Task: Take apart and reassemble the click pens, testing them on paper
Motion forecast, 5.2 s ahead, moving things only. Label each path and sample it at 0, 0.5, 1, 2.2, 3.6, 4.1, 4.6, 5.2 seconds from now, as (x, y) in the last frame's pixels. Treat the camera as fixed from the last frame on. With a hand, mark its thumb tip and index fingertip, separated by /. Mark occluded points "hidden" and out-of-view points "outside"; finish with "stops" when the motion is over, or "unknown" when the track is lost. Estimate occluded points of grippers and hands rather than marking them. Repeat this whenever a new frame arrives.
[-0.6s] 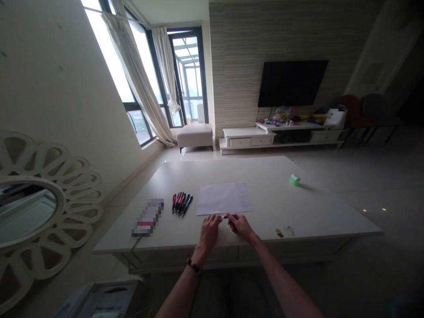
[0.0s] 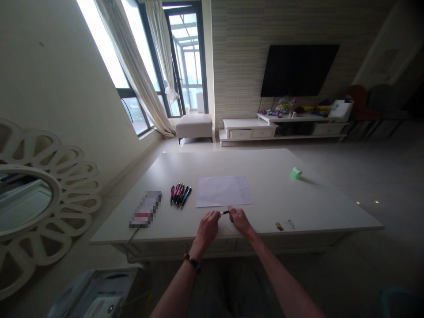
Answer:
white and black click pen barrel: (221, 214) (220, 213) (220, 210) (218, 212) (224, 209) (225, 205) (224, 207) (222, 207)
left hand: (219, 216)/(220, 219) (218, 216)/(219, 219) (217, 214)/(220, 214) (217, 214)/(219, 218) (223, 212)/(224, 210) (226, 206)/(227, 208) (223, 208)/(224, 210) (221, 210)/(224, 208)
right hand: (229, 206)/(232, 218) (228, 203)/(228, 216) (227, 201)/(228, 214) (226, 202)/(226, 214) (231, 198)/(229, 212) (234, 196)/(233, 211) (232, 196)/(230, 211) (229, 203)/(229, 210)

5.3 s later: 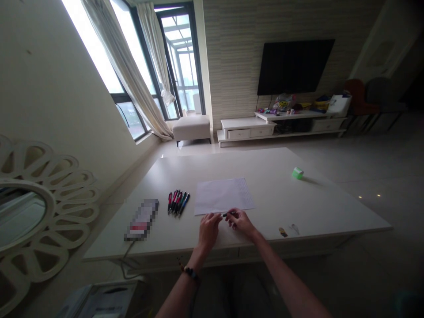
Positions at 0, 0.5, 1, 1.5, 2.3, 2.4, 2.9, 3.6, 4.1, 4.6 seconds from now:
right hand: (227, 213)/(227, 217) (227, 214)/(226, 218) (226, 216)/(226, 218) (228, 214)/(227, 214) (230, 212)/(231, 227) (230, 212)/(231, 228) (224, 213)/(229, 226) (221, 214)/(225, 226) (221, 212)/(225, 224) (228, 209)/(232, 223)

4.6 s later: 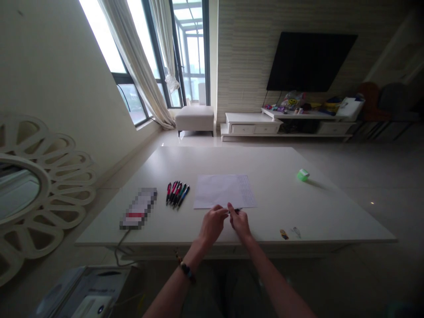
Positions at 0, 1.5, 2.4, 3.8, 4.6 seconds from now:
white and black click pen barrel: (226, 213) (221, 211) (220, 212) (218, 210) (215, 209)
black pen grip section: hidden hidden hidden (226, 211) (249, 206)
left hand: (226, 215)/(230, 214) (220, 214)/(224, 211) (222, 214)/(224, 212) (220, 213)/(221, 211) (217, 211)/(218, 211)
right hand: (229, 206)/(232, 220) (227, 213)/(227, 211) (231, 205)/(231, 216) (225, 211)/(226, 214) (246, 206)/(245, 205)

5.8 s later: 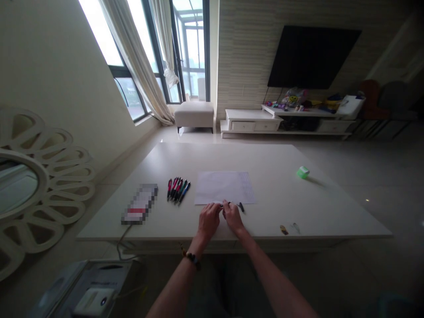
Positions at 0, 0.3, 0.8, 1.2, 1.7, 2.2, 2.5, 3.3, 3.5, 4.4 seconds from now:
right hand: (223, 200)/(224, 215) (227, 199)/(226, 214) (229, 200)/(228, 213) (226, 199)/(224, 213) (227, 200)/(227, 213) (228, 203)/(228, 206) stops

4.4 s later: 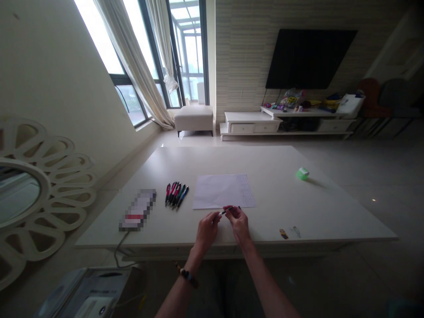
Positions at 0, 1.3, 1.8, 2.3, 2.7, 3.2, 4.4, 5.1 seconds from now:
black inner pen tube: (227, 210) (231, 207) (234, 199) (250, 205) (242, 207) stops
thin pen ink refill: hidden (223, 211) (222, 208) (221, 207) (222, 207) (221, 208) (228, 211) (247, 205)
right hand: (226, 211)/(227, 208) (228, 207)/(229, 203) (230, 199)/(231, 196) (243, 209)/(246, 206) (240, 211)/(239, 211) (226, 203)/(225, 206) (227, 214)/(225, 215) (254, 204)/(253, 206)

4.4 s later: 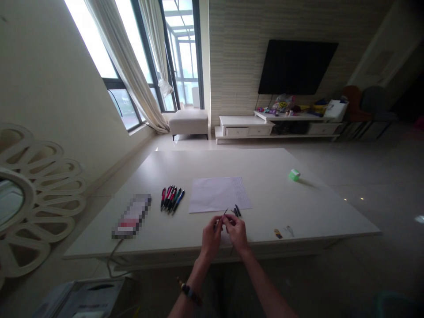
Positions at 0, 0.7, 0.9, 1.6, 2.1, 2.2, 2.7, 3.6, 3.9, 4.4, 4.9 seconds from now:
white and black click pen barrel: (219, 222) (217, 224) (215, 219) (228, 216) (228, 216) (228, 216) (229, 215) (225, 209) stops
thin pen ink refill: (225, 214) (243, 207) (243, 207) (243, 207) (243, 207) (243, 207) (243, 207) (241, 205) (246, 205) (238, 191) (232, 198)
left hand: (223, 221)/(224, 221) (222, 223)/(223, 222) (218, 218)/(218, 214) (219, 207)/(219, 208) (189, 217)/(186, 225) (192, 218)/(188, 225) (232, 217)/(227, 218) (227, 210)/(226, 213) (227, 211)/(226, 211) stops
right hand: (223, 217)/(222, 218) (250, 206)/(249, 208) (258, 211)/(255, 212) (257, 210)/(255, 213) (265, 210)/(264, 220) (264, 210)/(263, 220) (259, 210)/(257, 218) (241, 208)/(244, 212) (242, 210)/(246, 211) (237, 192)/(235, 196) (232, 201)/(230, 201)

